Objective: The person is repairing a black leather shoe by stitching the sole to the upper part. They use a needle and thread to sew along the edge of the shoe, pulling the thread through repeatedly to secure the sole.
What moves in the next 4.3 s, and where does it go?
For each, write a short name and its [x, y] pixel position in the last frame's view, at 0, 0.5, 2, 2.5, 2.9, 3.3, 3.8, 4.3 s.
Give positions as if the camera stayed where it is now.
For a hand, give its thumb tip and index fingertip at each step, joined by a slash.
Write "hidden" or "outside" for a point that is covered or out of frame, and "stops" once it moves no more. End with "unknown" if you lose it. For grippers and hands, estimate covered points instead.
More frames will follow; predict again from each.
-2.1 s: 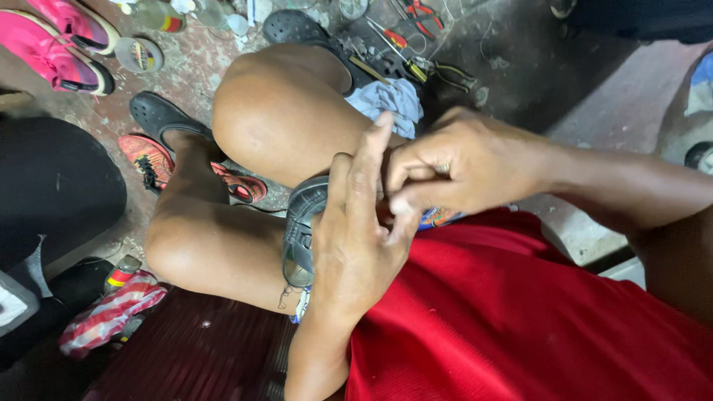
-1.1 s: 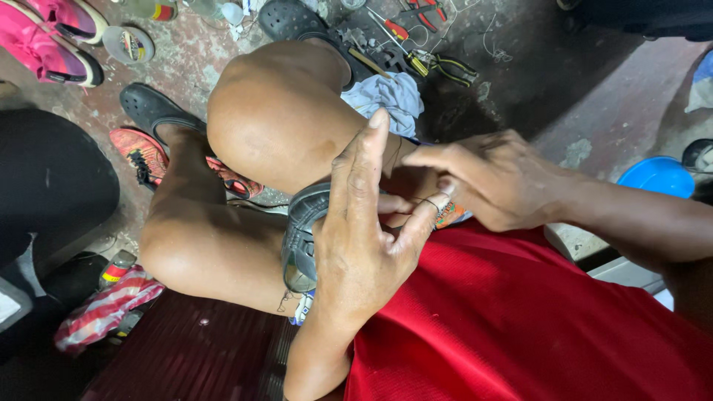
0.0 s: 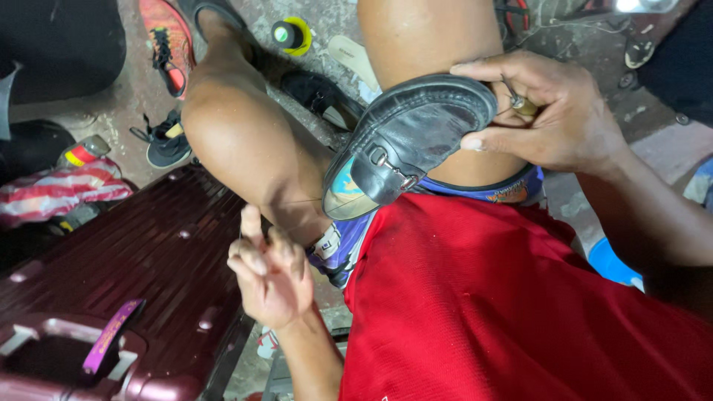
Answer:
black leather loafer: [403, 139] [402, 143] [400, 136] [366, 157] [361, 161] [370, 155] [375, 148] [406, 157]
stitching awl: [520, 102] [517, 101] [509, 91] [507, 131] [464, 114] [571, 87] [453, 146] [525, 73]
black sewing thread: [295, 203] [295, 211] [300, 230] [293, 227] [289, 229] [297, 227] [299, 227] [274, 180]
left hand: [232, 264]/[263, 269] [314, 222]/[307, 225] [360, 194]/[354, 210] [348, 191]/[332, 220] [346, 191]/[326, 213] [361, 187]/[358, 176] [364, 200]/[352, 211] [445, 197]/[354, 113]
right hand: [468, 146]/[460, 75] [462, 146]/[454, 76] [459, 136]/[454, 73] [487, 181]/[469, 73] [443, 161]/[448, 127] [519, 117]/[527, 124] [409, 134]/[441, 130] [521, 83]/[508, 114]

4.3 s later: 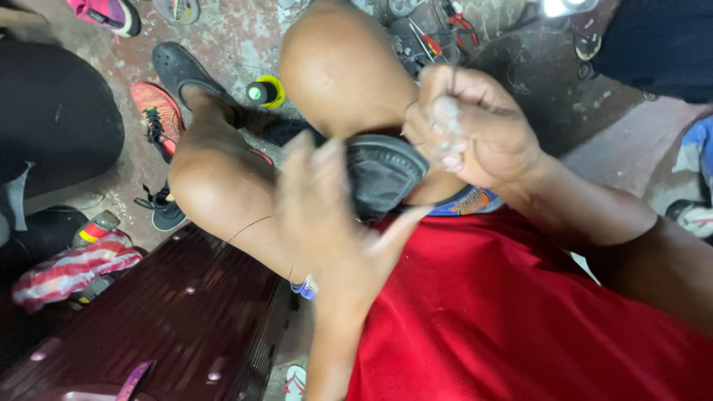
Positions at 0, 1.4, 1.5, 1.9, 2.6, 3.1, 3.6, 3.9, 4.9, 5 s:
black leather loafer: [373, 178] [348, 198] [360, 190] [391, 190] [381, 178] [380, 179] [381, 186] [357, 177] [352, 156] [350, 152]
stitching awl: [451, 95] [389, 205] [401, 198] [441, 196] [460, 166] [459, 172] [502, 160] [498, 154] [451, 139] [450, 137]
black sewing thread: [247, 226] [247, 226] [247, 226] [247, 226] [247, 226] [247, 226] [279, 228] [262, 238] stops
left hand: [416, 207]/[321, 150] [381, 213]/[340, 153] [395, 204]/[351, 145] [419, 211]/[385, 140] [462, 187]/[421, 126] [468, 177]/[427, 118] [334, 221]/[334, 214] [346, 233]/[358, 199] [351, 199]/[369, 147] [345, 197]/[361, 139]
right hand: [448, 103]/[449, 128] [412, 208]/[373, 196] [432, 199]/[388, 189] [463, 196]/[422, 189] [498, 167]/[459, 161] [494, 175]/[467, 159] [485, 179]/[458, 171] [486, 160]/[462, 157] [484, 148]/[460, 136] [481, 146]/[463, 133]

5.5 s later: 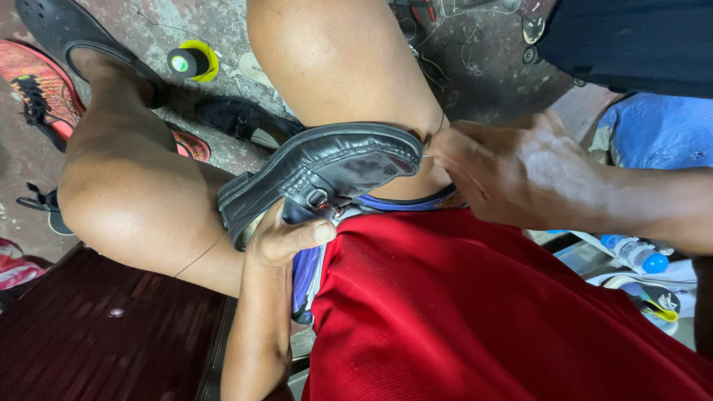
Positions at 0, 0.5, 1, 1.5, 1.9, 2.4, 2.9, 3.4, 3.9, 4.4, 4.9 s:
black leather loafer: [317, 173] [314, 173] [328, 184] [331, 175] [336, 173] [336, 177] [327, 177] [319, 177] [322, 177] [318, 181] [318, 181]
stitching awl: [435, 156] [426, 156] [477, 153] [486, 134] [500, 135] [500, 146] [477, 150] [468, 150] [447, 152] [438, 164] [436, 172]
black sewing thread: [200, 257] [200, 257] [229, 268] [257, 279] [259, 265] [270, 260] [291, 218] hidden hidden hidden hidden
left hand: [326, 232]/[341, 167] [318, 227]/[334, 167] [263, 261]/[231, 243] [182, 326]/[170, 332] [281, 267]/[265, 276] [260, 290]/[252, 288] [280, 235]/[284, 230] [307, 220]/[314, 204] [324, 201]/[327, 186] stops
right hand: [451, 162]/[449, 150] [428, 159]/[434, 147] [449, 169]/[458, 155] [456, 153]/[459, 142] [478, 158]/[463, 142] [471, 159]/[462, 145] [459, 161]/[453, 149] [454, 159]/[449, 145] [448, 158]/[453, 149] [435, 169]/[443, 152] [433, 180]/[437, 153]

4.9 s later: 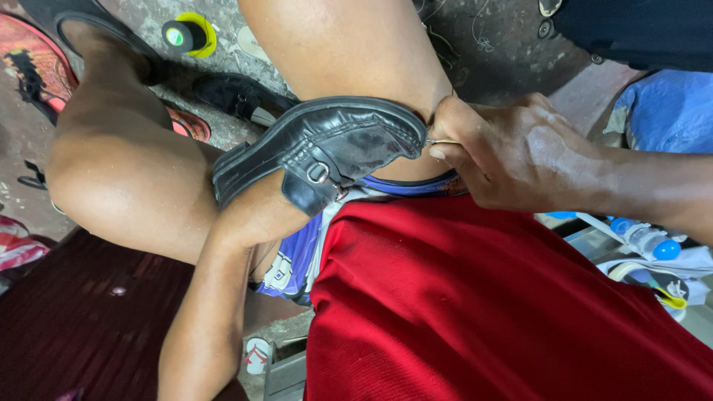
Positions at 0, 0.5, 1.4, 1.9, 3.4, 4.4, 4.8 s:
black leather loafer: [320, 154] [321, 149] [312, 162] [310, 160] [360, 164] [337, 171] [364, 166]
stitching awl: [446, 141] [450, 142] [467, 138] hidden hidden hidden [463, 131]
black sewing thread: hidden [265, 257] [468, 91] hidden [472, 150] [477, 136] [477, 135]
left hand: [325, 172]/[329, 159] [321, 176]/[325, 164] [303, 200]/[305, 189] [301, 198]/[302, 188] [485, 149]/[477, 146] [464, 143]/[456, 136] [499, 179]/[514, 138]
right hand: [442, 151]/[447, 121] [440, 149]/[448, 128] [448, 161]/[487, 127] [462, 153]/[489, 120] [476, 174]/[481, 159] [498, 155]/[489, 154] [474, 153]/[477, 151]

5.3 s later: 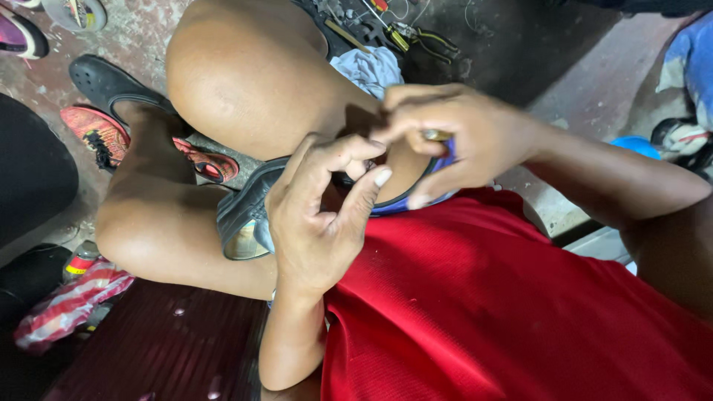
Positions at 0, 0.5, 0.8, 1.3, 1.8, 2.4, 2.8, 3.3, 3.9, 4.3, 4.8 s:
black leather loafer: [262, 203] [256, 218] [249, 228] [240, 230] [248, 226] [257, 218] [241, 231] [245, 243] [217, 228] [222, 214] [227, 220]
stitching awl: [432, 135] hidden hidden hidden hidden hidden [435, 163] [382, 172] [332, 116] [335, 96] [347, 128]
black sewing thread: [381, 145] [416, 127] [441, 115] [416, 69] [414, 192] [410, 189] hidden hidden hidden hidden hidden
left hand: [386, 169]/[370, 150] [388, 194]/[382, 155] [412, 192]/[398, 138] [424, 198]/[351, 132] [423, 194]/[343, 104] [422, 185]/[351, 87] [343, 237]/[331, 213] [310, 250]/[281, 251] [297, 231]/[267, 233] [267, 257]/[267, 253] [275, 258]/[261, 264]
right hand: [416, 207]/[402, 166] [420, 154]/[417, 143] [493, 121]/[490, 132] [442, 47]/[440, 27] outside [435, 167]/[391, 129] [433, 191]/[386, 140] [362, 211]/[319, 152] [326, 158]/[290, 110] [330, 150]/[295, 98] [330, 165]/[295, 120]

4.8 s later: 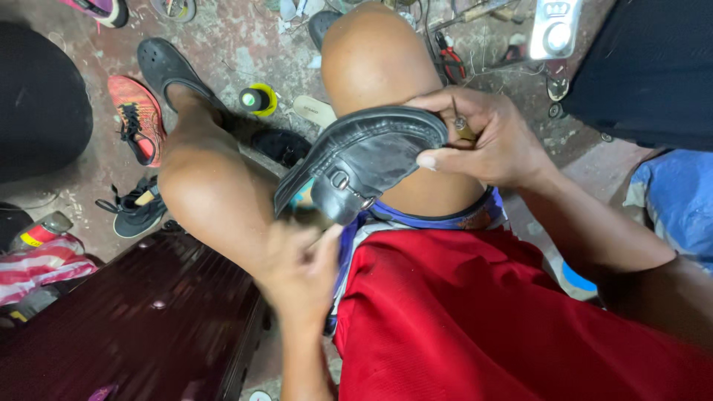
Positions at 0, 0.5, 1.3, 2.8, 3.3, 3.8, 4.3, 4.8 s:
black leather loafer: [359, 158] [358, 154] [356, 157] [356, 172] [335, 178] [352, 167] [352, 172] [388, 175]
stitching awl: [461, 126] [475, 106] [449, 123] [447, 142] [525, 112] [424, 179] [429, 172] [512, 82]
black sewing thread: hidden [269, 249] hidden hidden hidden [260, 263] [258, 270] [290, 265]
left hand: [320, 233]/[306, 234] [220, 279]/[203, 283] [302, 235]/[293, 271] [304, 216]/[281, 239] [299, 219]/[295, 212] [330, 212]/[316, 223] [325, 224]/[313, 243] [353, 234]/[256, 202]
right hand: [429, 155]/[414, 105] [441, 146]/[439, 102] [417, 164]/[405, 118] [421, 199]/[415, 127] [485, 126]/[495, 131] [386, 171]/[418, 170] [389, 150]/[422, 155] [502, 83]/[494, 106]

